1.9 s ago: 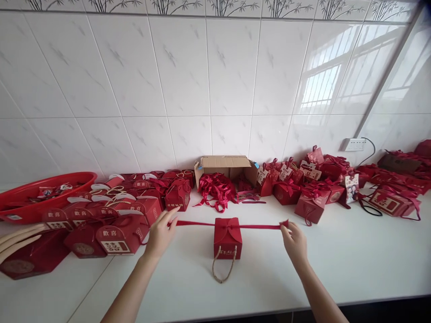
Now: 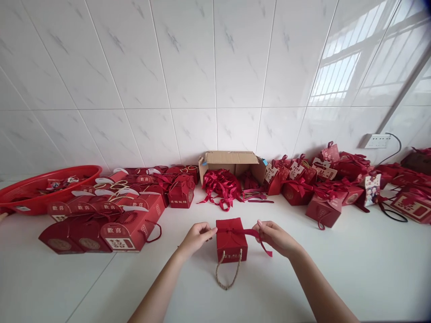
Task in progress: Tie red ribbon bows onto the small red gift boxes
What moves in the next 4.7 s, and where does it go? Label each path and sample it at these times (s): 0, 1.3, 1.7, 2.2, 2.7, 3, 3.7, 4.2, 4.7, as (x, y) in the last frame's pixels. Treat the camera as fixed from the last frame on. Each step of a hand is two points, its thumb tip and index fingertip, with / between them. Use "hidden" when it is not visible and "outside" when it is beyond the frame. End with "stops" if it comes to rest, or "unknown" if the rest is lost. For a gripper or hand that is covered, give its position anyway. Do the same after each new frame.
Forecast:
red satin ribbon: (234, 231) (231, 221) (231, 224) (225, 224) (237, 221) (235, 220) (231, 225) (233, 226) (235, 223)
left hand: (217, 228)/(208, 237) (229, 220)/(225, 207) (221, 226)/(215, 237) (219, 227)/(219, 229) (238, 211)/(244, 214) (230, 210)/(229, 211) (230, 227)/(227, 228) (231, 225)/(227, 226) (233, 231)/(234, 230)
right hand: (256, 221)/(257, 237) (236, 222)/(232, 227) (236, 224)/(231, 229) (235, 224)/(231, 225) (233, 226)/(234, 237) (234, 221)/(237, 238) (233, 227)/(231, 227) (235, 228)/(233, 236) (239, 227)/(233, 235)

